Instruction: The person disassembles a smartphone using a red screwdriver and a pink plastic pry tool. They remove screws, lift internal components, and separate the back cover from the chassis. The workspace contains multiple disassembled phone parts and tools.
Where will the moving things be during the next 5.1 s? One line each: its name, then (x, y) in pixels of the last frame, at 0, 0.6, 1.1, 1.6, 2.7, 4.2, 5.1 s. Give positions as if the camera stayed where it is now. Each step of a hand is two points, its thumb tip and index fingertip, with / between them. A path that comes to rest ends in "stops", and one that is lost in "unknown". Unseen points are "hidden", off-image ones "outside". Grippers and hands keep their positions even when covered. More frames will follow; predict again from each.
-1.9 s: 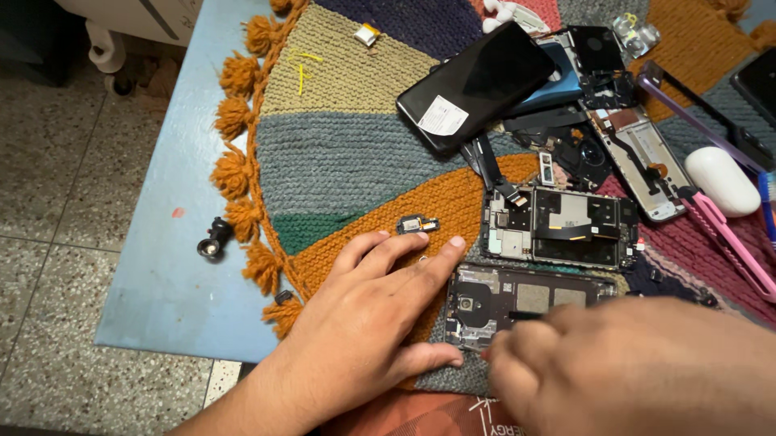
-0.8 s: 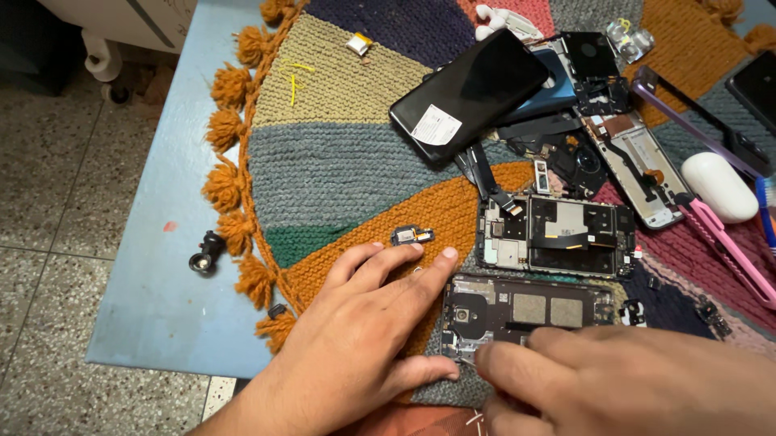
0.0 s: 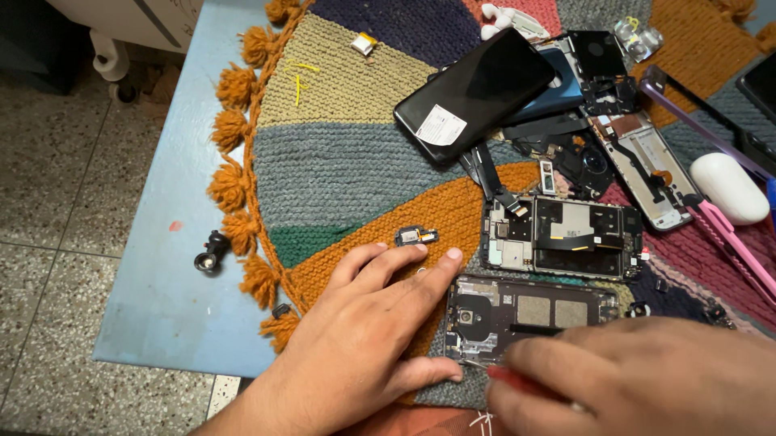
red screwdriver: (524, 383) (529, 387) (576, 345) (584, 320) (590, 371) (548, 386) (514, 377)
left hand: (455, 382)/(453, 254) (459, 382)/(457, 254) (454, 378)/(456, 264) (479, 423)/(488, 320) (476, 398)/(478, 292) (467, 383)/(464, 253) (460, 381)/(459, 253)
right hand: outside/(489, 384) (572, 435)/(506, 400) (612, 378)/(595, 348) (608, 337)/(595, 308) (617, 401)/(615, 378) outside/(552, 400) (557, 428)/(548, 361)

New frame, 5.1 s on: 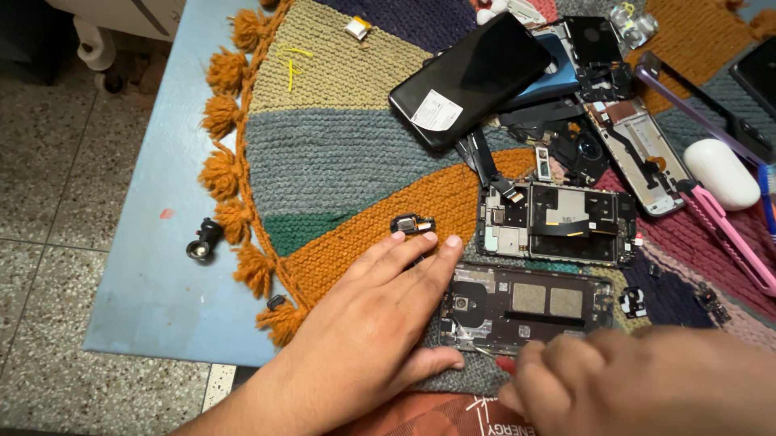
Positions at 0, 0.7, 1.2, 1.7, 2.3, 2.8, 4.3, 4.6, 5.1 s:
red screwdriver: (509, 365) (510, 359) (533, 374) (546, 380) (552, 364) (547, 363) (550, 372) (542, 381) (536, 373)
right hand: (551, 414)/(543, 348) (553, 420)/(522, 349) (571, 429)/(520, 373) (563, 429)/(512, 378) (565, 427)/(520, 367) (610, 422)/(567, 371) (602, 432)/(559, 383) (585, 423)/(538, 377) (614, 435)/(568, 385)

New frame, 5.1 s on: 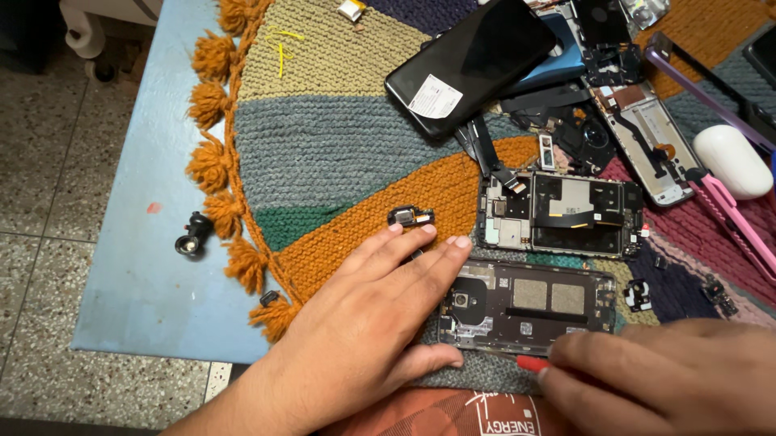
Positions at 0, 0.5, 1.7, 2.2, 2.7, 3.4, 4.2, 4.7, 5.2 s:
red screwdriver: (536, 365) (559, 300) hidden hidden hidden hidden hidden hidden hidden
left hand: (457, 366)/(465, 240) (456, 367)/(466, 242) (447, 359)/(460, 246) (446, 361)/(460, 244) (434, 357)/(459, 245) (448, 366)/(463, 246) (451, 364)/(465, 249) (435, 360)/(458, 245) (445, 367)/(459, 246)
right hand: (614, 426)/(569, 376) (585, 333)/(571, 301) (496, 401)/(520, 366) (492, 410)/(490, 381) (482, 401)/(481, 377) (517, 350)/(505, 323) (501, 409)/(495, 381) (479, 410)/(478, 381) (506, 378)/(499, 349)

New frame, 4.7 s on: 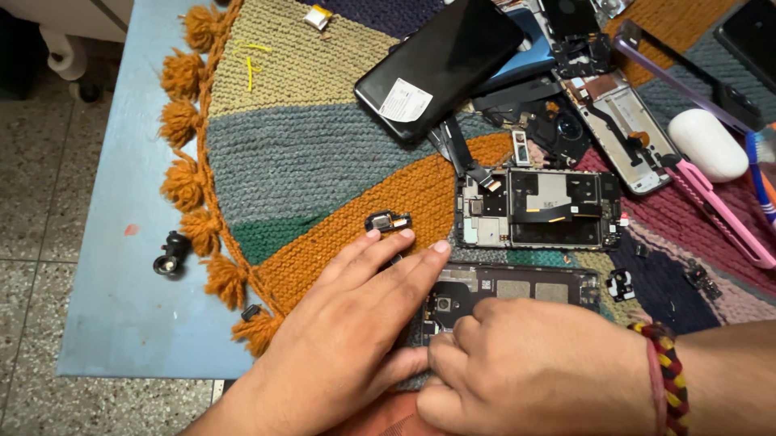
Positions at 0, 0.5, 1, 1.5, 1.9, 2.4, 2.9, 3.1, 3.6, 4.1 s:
pink utility knife: (725, 216) (725, 216) (725, 216) (756, 188) (556, 410) (541, 398) (535, 407) (531, 413) (562, 398) (663, 366)
left hand: (428, 362)/(442, 246) (438, 368)/(443, 247) (439, 370)/(439, 248) (438, 369)/(436, 246) (444, 371)/(444, 243) (445, 371)/(449, 244) (446, 372)/(449, 245) (445, 371)/(448, 244) (445, 370)/(448, 245) (441, 374)/(451, 250)
right hand: (475, 408)/(472, 380) (498, 375)/(489, 347) (658, 236)/(661, 214) (695, 262)/(695, 249) (594, 433)/(584, 418) outside/(565, 412) (561, 427)/(558, 416) (565, 418)/(539, 395) (590, 426)/(583, 403) (659, 393)/(654, 367)

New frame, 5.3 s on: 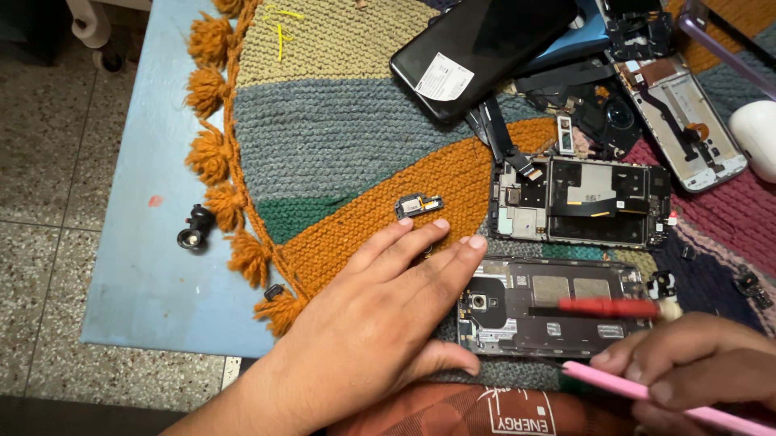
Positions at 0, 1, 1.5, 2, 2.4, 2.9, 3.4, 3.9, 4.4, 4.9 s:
pink utility knife: (655, 396) (645, 383) (644, 348) (635, 344) (622, 404) (545, 411) (655, 402) (632, 396) (630, 396) (642, 431)
left hand: (475, 374)/(476, 240) (470, 382)/(495, 251) (470, 374)/(498, 253) (468, 366)/(494, 253) (466, 365)/(491, 250) (468, 368)/(490, 249) (468, 370)/(491, 252) (462, 364)/(501, 281) (465, 366)/(488, 268) (470, 365)/(511, 303)
right hand: (645, 391)/(640, 378) (594, 390)/(593, 369) (590, 371)/(589, 349) (582, 372)/(580, 348) (598, 419)/(574, 391) outside/(564, 410) (619, 399)/(596, 375) (590, 380)/(584, 371) (590, 379)/(590, 371) (624, 378)/(643, 394)

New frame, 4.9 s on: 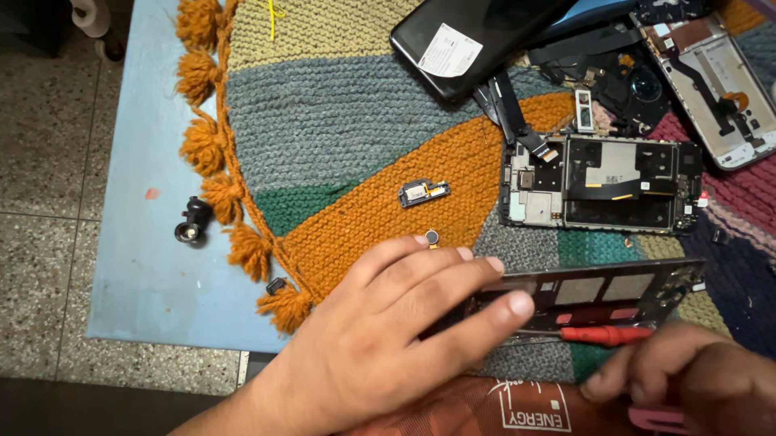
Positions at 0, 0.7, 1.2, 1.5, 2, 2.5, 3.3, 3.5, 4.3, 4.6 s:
red screwdriver: (599, 334) (599, 334) (599, 334) (599, 334) (599, 334) (595, 304) (580, 321) (557, 316) (555, 295) (555, 298)
pink utility knife: (661, 418) (632, 403) (574, 396) (566, 399) (689, 362) (689, 380) (663, 392) (628, 391) (597, 362) (597, 362)
dark phone back cover: (575, 302) (556, 282) (553, 280) (551, 275) (553, 276) (554, 277) (559, 293) stops
left hand: (481, 356)/(524, 293) (486, 368)/(495, 248) (482, 368)/(488, 243) (483, 367)/(488, 241) (479, 365)/(492, 241) (482, 363)/(492, 250) (487, 366)/(488, 282) (482, 358)/(485, 297) (443, 306)/(459, 276) (437, 299)/(458, 270)
right hand: (642, 364)/(662, 380) (631, 411)/(625, 395) (572, 414)/(566, 391) (554, 414)/(563, 399) (643, 345)/(670, 344) (636, 322)/(628, 299) (595, 344)/(587, 304) (572, 337)/(569, 298) (583, 322)/(578, 290) (582, 326)/(577, 288)

